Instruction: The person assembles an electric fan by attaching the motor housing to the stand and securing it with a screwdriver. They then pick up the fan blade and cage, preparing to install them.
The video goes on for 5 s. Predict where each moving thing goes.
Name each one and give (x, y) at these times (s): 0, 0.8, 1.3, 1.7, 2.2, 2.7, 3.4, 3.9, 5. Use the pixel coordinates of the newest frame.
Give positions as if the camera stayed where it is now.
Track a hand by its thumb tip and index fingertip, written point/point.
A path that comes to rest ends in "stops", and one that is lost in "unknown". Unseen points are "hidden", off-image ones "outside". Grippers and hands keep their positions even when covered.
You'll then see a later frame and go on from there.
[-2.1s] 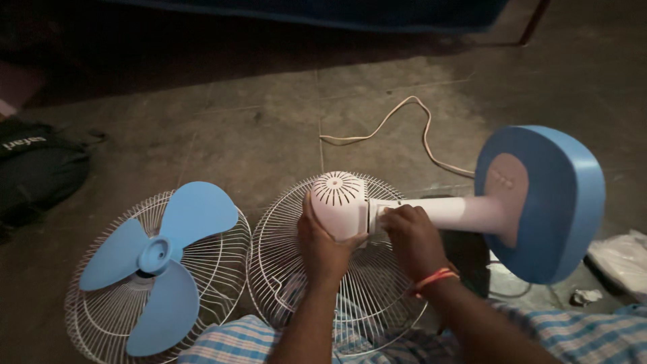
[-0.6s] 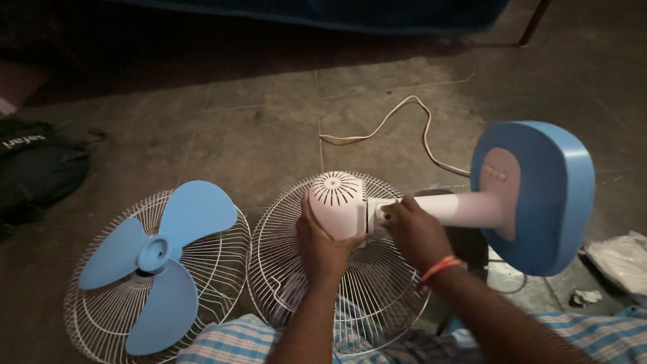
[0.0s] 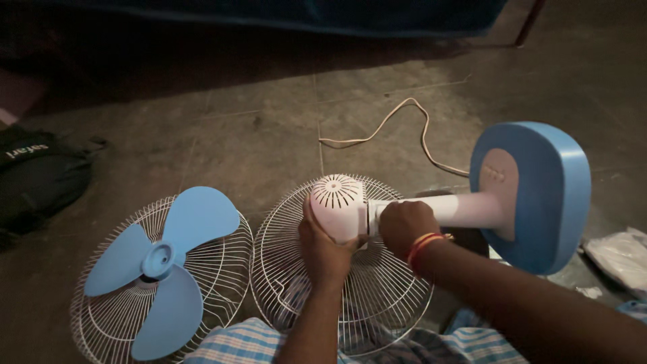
right hand: (389, 225)/(396, 228) (389, 230)/(396, 235) (377, 215)/(392, 231) (381, 213)/(392, 233) (383, 216)/(390, 236) (389, 209)/(380, 225) (389, 211)/(382, 226) (366, 219)/(391, 212) (379, 215)/(391, 226)

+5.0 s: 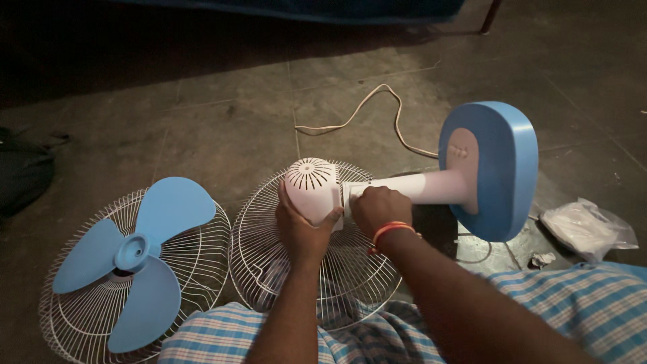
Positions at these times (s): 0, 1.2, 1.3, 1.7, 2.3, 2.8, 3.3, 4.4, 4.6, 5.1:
green-handled screwdriver: (429, 250) (429, 250) (429, 250) (429, 250) (429, 250) (429, 250) (429, 250) (416, 239) (417, 241) (391, 226)
right hand: (356, 198)/(368, 209) (368, 188)/(361, 201) (366, 190)/(360, 204) (354, 204)/(369, 211) (360, 210)/(370, 210) (354, 201)/(367, 213) (357, 195)/(363, 214) (414, 250)/(414, 244) (416, 250)/(418, 249) (388, 233)/(381, 231)

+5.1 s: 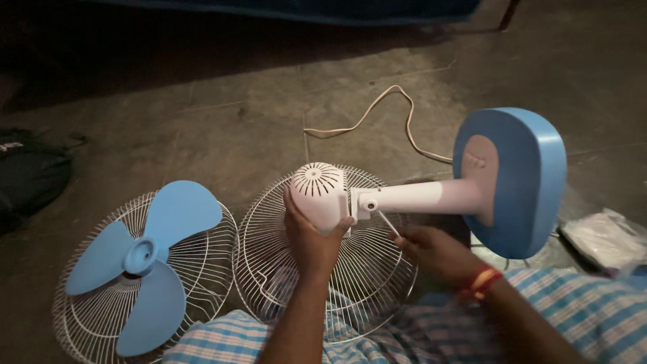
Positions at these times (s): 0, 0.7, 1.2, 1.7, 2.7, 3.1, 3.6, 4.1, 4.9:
green-handled screwdriver: (399, 238) (414, 239) (397, 227) (395, 239) (389, 252) (385, 248) (387, 248) (387, 248) (394, 247)
left hand: (350, 225)/(282, 191) (355, 222)/(284, 190) (356, 221)/(287, 190) (356, 221)/(287, 190) (388, 268)/(406, 285) (390, 269)/(391, 276) (392, 262)/(389, 274) (390, 269)/(401, 281) (388, 263)/(405, 276)
right hand: (396, 243)/(389, 241) (410, 229)/(405, 244) (394, 236)/(393, 240) (390, 241)/(395, 243) (385, 234)/(374, 238) (384, 229)/(389, 250) (387, 237)/(380, 248) (381, 232)/(389, 253) (390, 222)/(387, 240)

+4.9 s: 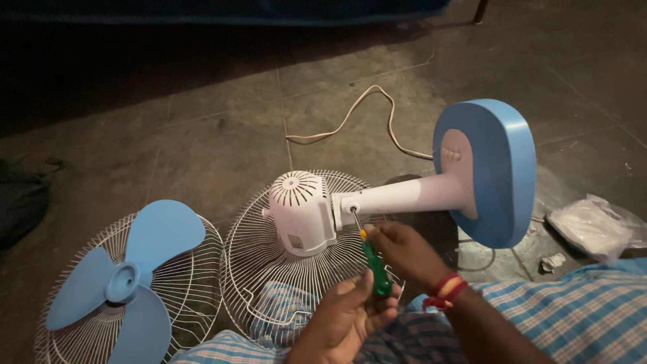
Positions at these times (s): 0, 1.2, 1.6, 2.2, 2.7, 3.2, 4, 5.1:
left hand: (368, 271)/(387, 281) (383, 276)/(385, 288) (370, 266)/(382, 287) (369, 270)/(377, 285) (375, 274)/(396, 284) (378, 276)/(395, 285) (372, 272)/(392, 283) (374, 270)/(389, 287)
right hand: (369, 228)/(369, 246) (357, 252)/(388, 273) (367, 237)/(360, 257) (361, 235)/(380, 261) (381, 229)/(368, 251) (373, 234)/(366, 252) (368, 256)/(363, 262) (369, 244)/(367, 260)

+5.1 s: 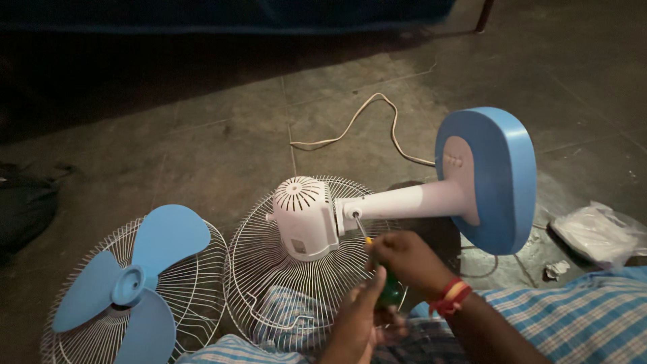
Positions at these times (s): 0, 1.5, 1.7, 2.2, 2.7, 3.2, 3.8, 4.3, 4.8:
left hand: (376, 273)/(390, 290) (369, 274)/(403, 294) (367, 270)/(383, 294) (367, 266)/(380, 290) (388, 279)/(408, 291) (389, 281)/(395, 296) (391, 278)/(393, 291) (393, 278)/(399, 291) (384, 278)/(399, 290)
right hand: (370, 247)/(369, 263) (374, 255)/(366, 268) (367, 252)/(382, 267) (355, 256)/(379, 278) (376, 240)/(383, 259) (380, 249)/(377, 264) (368, 249)/(372, 264) (369, 245)/(388, 266) (373, 247)/(377, 265)

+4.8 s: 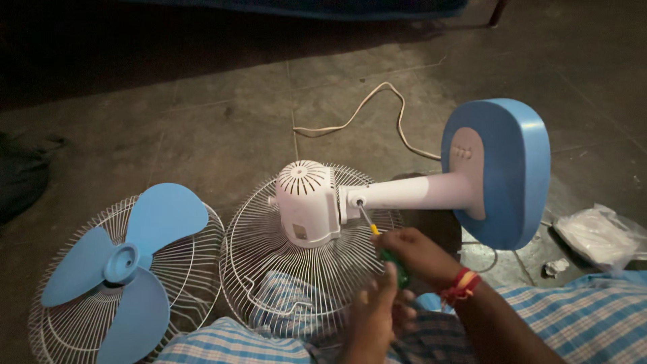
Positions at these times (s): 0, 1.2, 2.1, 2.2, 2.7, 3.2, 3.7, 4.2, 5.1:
green-handled screwdriver: (383, 248) (368, 253) (371, 251) (373, 250) (375, 250) (368, 254) (388, 249) stops
left hand: (388, 270)/(401, 283) (365, 272)/(379, 287) (383, 269)/(380, 287) (380, 266)/(379, 285) (380, 271)/(400, 288) (383, 272)/(389, 288) (395, 279)/(422, 293) (407, 272)/(405, 293) (389, 277)/(419, 291)
right hand: (378, 239)/(380, 257) (371, 242)/(379, 259) (367, 245)/(373, 262) (367, 242)/(373, 257) (381, 237)/(365, 250) (367, 252)/(364, 267) (386, 241)/(379, 252) (376, 235)/(392, 264) (381, 241)/(385, 262)

